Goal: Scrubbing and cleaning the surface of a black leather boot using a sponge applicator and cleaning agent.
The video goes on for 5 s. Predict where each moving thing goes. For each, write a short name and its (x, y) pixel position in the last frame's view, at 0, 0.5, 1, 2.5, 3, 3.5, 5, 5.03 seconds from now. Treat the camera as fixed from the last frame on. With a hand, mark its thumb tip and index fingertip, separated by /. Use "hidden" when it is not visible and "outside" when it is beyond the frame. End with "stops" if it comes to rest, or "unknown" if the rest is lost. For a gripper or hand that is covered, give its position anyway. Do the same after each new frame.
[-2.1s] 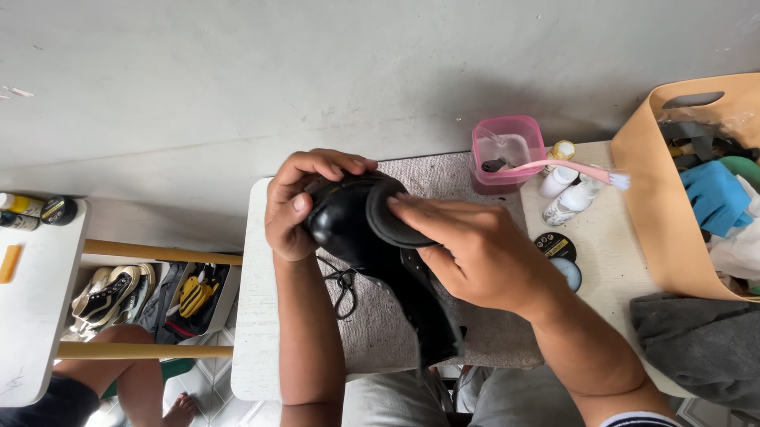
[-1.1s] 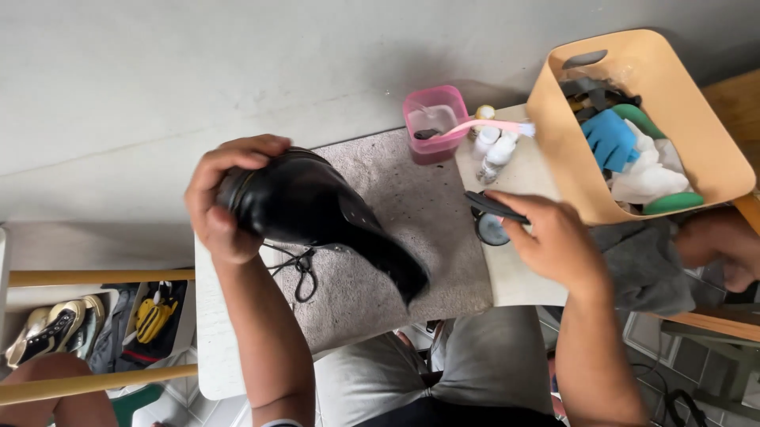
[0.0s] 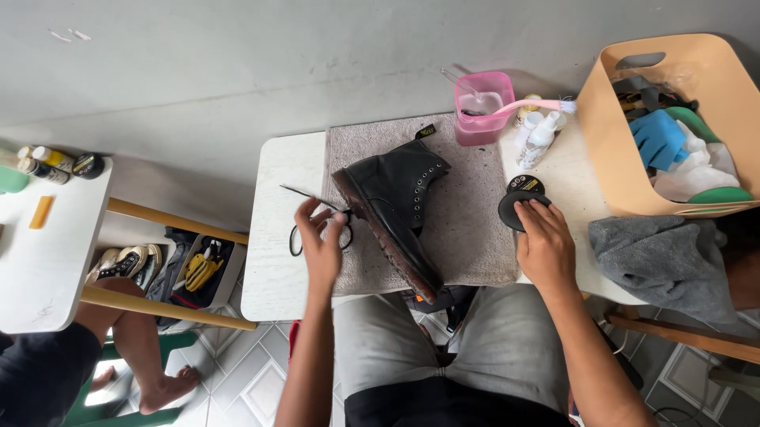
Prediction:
black leather boot: (392, 204) (394, 197) (391, 200) (400, 122) (391, 107) (395, 110) (388, 122) (385, 127)
round black sponge applicator: (522, 211) (543, 205) (530, 210) (574, 176) (524, 40) (447, 58) (420, 87) (405, 98)
black shoelace: (323, 225) (343, 222) stops
left hand: (343, 214)/(311, 199) (366, 174)/(343, 180) (360, 173)/(336, 174) (367, 124)/(351, 70) (371, 119)/(354, 74) (379, 132)/(358, 83) (388, 166)/(356, 79) (389, 168)/(357, 79)
right hand: (527, 225)/(515, 204) (546, 219)/(544, 198) (535, 221)/(530, 201) (591, 188)/(590, 168) (533, 49)/(532, 25) (445, 74)/(447, 34) (439, 111)/(413, 70) (436, 121)/(401, 80)

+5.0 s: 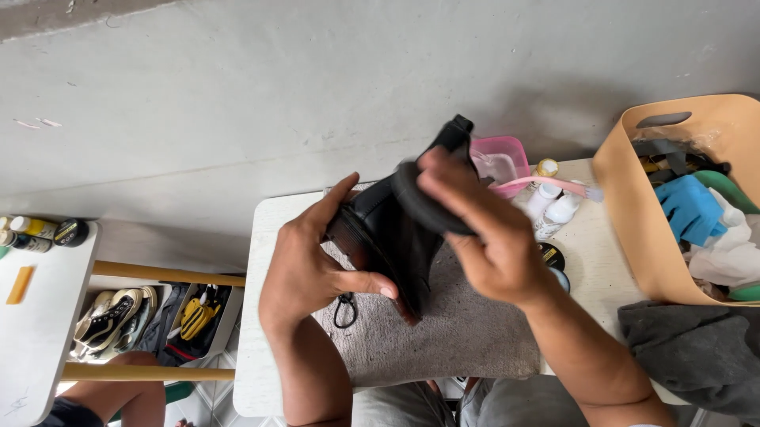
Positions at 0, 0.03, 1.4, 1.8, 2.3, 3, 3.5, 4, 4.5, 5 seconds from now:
black leather boot: (392, 225) (389, 231) (427, 228) (433, 204) (436, 216) (424, 230) (422, 234) (441, 201) (443, 197) (421, 189)
round black sponge applicator: (430, 204) (412, 213) (467, 288) (423, 262) (438, 291) (488, 201) (489, 206) (418, 251) (420, 243) (413, 238)
left hand: (394, 293)/(354, 178) (396, 295)/(355, 178) (444, 337)/(371, 207) (444, 325)/(369, 205) (450, 332)/(378, 210) (454, 321)/(369, 196) (451, 327)/(373, 196) (416, 324)/(363, 182) (398, 287)/(366, 174) (384, 253)/(360, 194)
right hand: (452, 226)/(421, 190) (449, 233)/(407, 200) (502, 290)/(462, 247) (463, 280)/(412, 260) (478, 300)/(421, 280) (493, 224)/(480, 190) (495, 224)/(475, 191) (437, 275)/(398, 257) (438, 263)/(397, 243) (437, 251)/(394, 231)

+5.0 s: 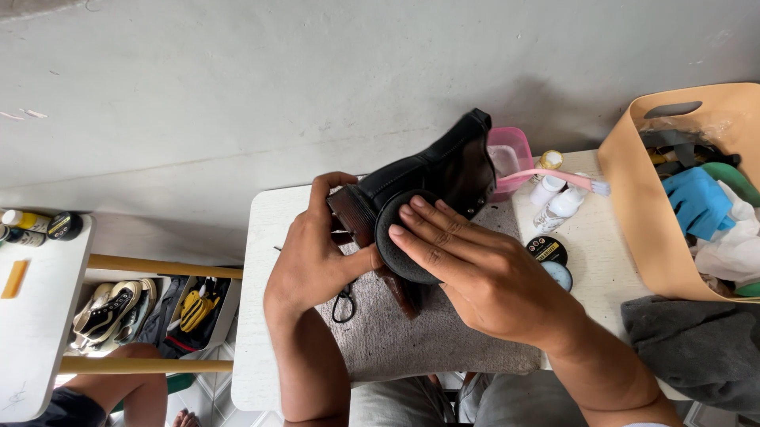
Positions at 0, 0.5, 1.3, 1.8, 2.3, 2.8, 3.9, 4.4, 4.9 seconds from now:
black leather boot: (422, 184) (384, 152) (373, 196) (369, 187) (351, 169) (389, 169) (422, 153) (363, 172) (371, 184)
round black sponge applicator: (413, 237) (405, 245) (432, 184) (494, 170) (453, 265) (416, 277) (410, 223) (408, 202) (504, 145)
left hand: (384, 251)/(358, 189) (319, 214)/(288, 158) (311, 228)/(302, 160) (294, 223)/(286, 154) (270, 221)/(262, 147) (318, 215)/(307, 143) (394, 217)/(347, 139) (293, 202)/(293, 145) (287, 214)/(290, 140)
right hand: (439, 250)/(393, 229) (432, 261)/(384, 246) (465, 204)/(432, 180) (501, 194)/(500, 150) (478, 262)/(450, 229) (443, 272)/(401, 251) (442, 243)/(411, 208) (437, 217)/(408, 188) (504, 172)/(513, 123)

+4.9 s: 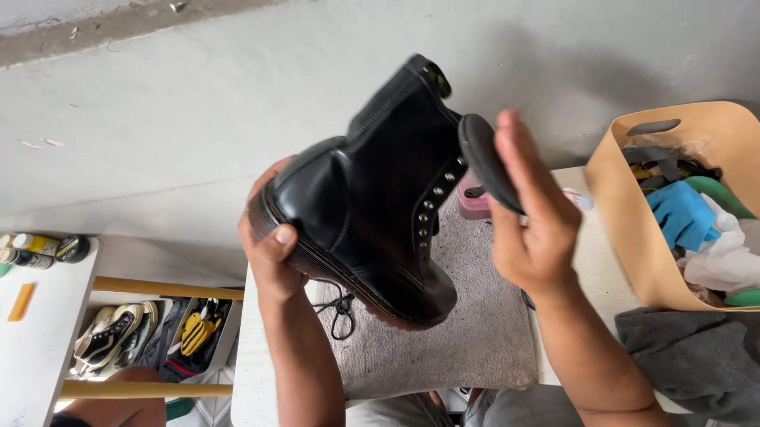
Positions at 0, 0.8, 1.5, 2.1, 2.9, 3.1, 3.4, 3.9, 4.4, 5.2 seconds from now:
black leather boot: (368, 202) (363, 186) (336, 164) (290, 166) (306, 185) (287, 184) (287, 183) (280, 180) (380, 234) (392, 304)
round black sponge applicator: (489, 164) (399, 233) (408, 298) (425, 273) (443, 246) (462, 285) (496, 319) (498, 248) (537, 227) (443, 254)
left hand: (290, 230)/(293, 163) (295, 219)/(295, 165) (246, 211)/(263, 175) (192, 212)/(214, 207) (190, 215)/(208, 197) (186, 221)/(202, 195) (182, 222)/(197, 194) (179, 237)/(196, 196) (328, 273)/(311, 179) (332, 284)/(385, 216)
right hand: (491, 189)/(496, 144) (428, 246)/(397, 217) (431, 313)/(388, 302) (465, 279)/(417, 262) (471, 266)/(435, 234) (495, 293)/(451, 270) (516, 300)/(470, 292) (500, 254)/(481, 223) (555, 247)/(547, 200) (455, 276)/(425, 244)

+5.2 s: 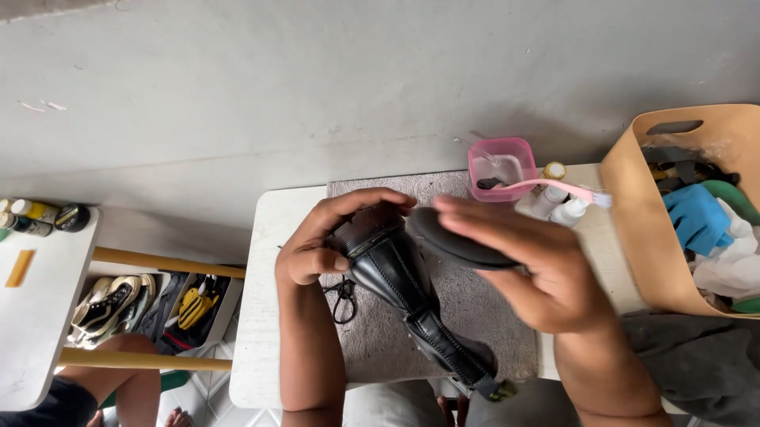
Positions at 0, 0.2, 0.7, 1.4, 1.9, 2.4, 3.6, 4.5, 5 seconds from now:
black leather boot: (404, 291) (383, 291) (333, 298) (320, 337) (345, 338) (360, 343) (378, 349) (398, 358) (384, 326)
round black sponge applicator: (461, 242) (441, 308) (562, 297) (543, 293) (560, 305) (415, 408) (444, 319) (482, 327) (506, 401)
left hand: (345, 267)/(400, 201) (327, 257)/(381, 200) (255, 250)/(307, 207) (217, 259)/(294, 222) (279, 293)/(362, 235) (338, 279)/(395, 248) (356, 291)/(414, 256) (381, 298)/(431, 262) (354, 258)/(403, 225)
right hand: (471, 265)/(443, 231) (473, 318)/(424, 299) (571, 308)/(551, 275) (557, 314)/(532, 283) (580, 319)/(586, 291) (445, 413)/(396, 397) (437, 331)/(437, 291) (487, 366)/(475, 320) (513, 426)/(489, 390)

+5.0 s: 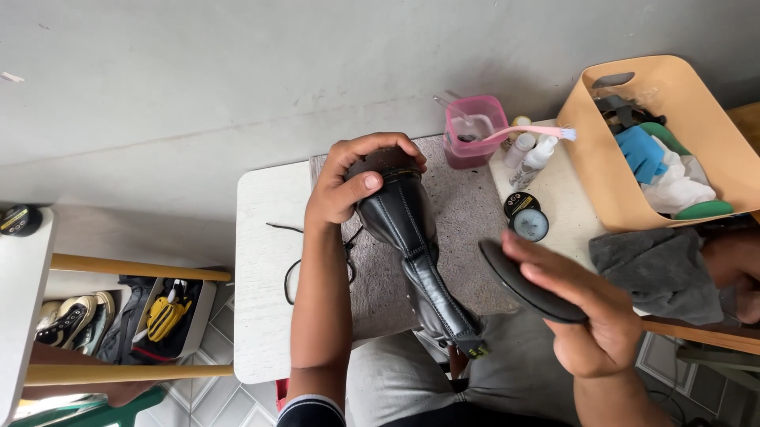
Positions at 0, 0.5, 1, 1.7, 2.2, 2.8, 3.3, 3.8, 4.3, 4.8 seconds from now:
black leather boot: (410, 243) (407, 233) (434, 182) (401, 128) (380, 128) (377, 131) (361, 152) (346, 166) (327, 188) (329, 213)
round black sponge applicator: (528, 282) (529, 369) (470, 251) (442, 189) (394, 223) (407, 226) (398, 214) (403, 213) (418, 189) (411, 221)
left hand: (381, 177)/(415, 153) (375, 170)/(406, 146) (381, 124)/(391, 106) (327, 102)/(333, 93) (294, 99)/(309, 97) (283, 99)/(310, 97) (266, 104)/(300, 96) (255, 114)/(297, 101) (246, 130)/(288, 116) (266, 152)/(311, 131)
right hand: (537, 302)/(514, 276) (571, 409)/(500, 356) (479, 273)/(455, 253) (454, 201)/(444, 178) (404, 238)/(381, 226) (417, 240)/(402, 217) (412, 232)/(395, 206) (415, 221)/(403, 193) (427, 201)/(418, 170) (417, 244)/(401, 212)

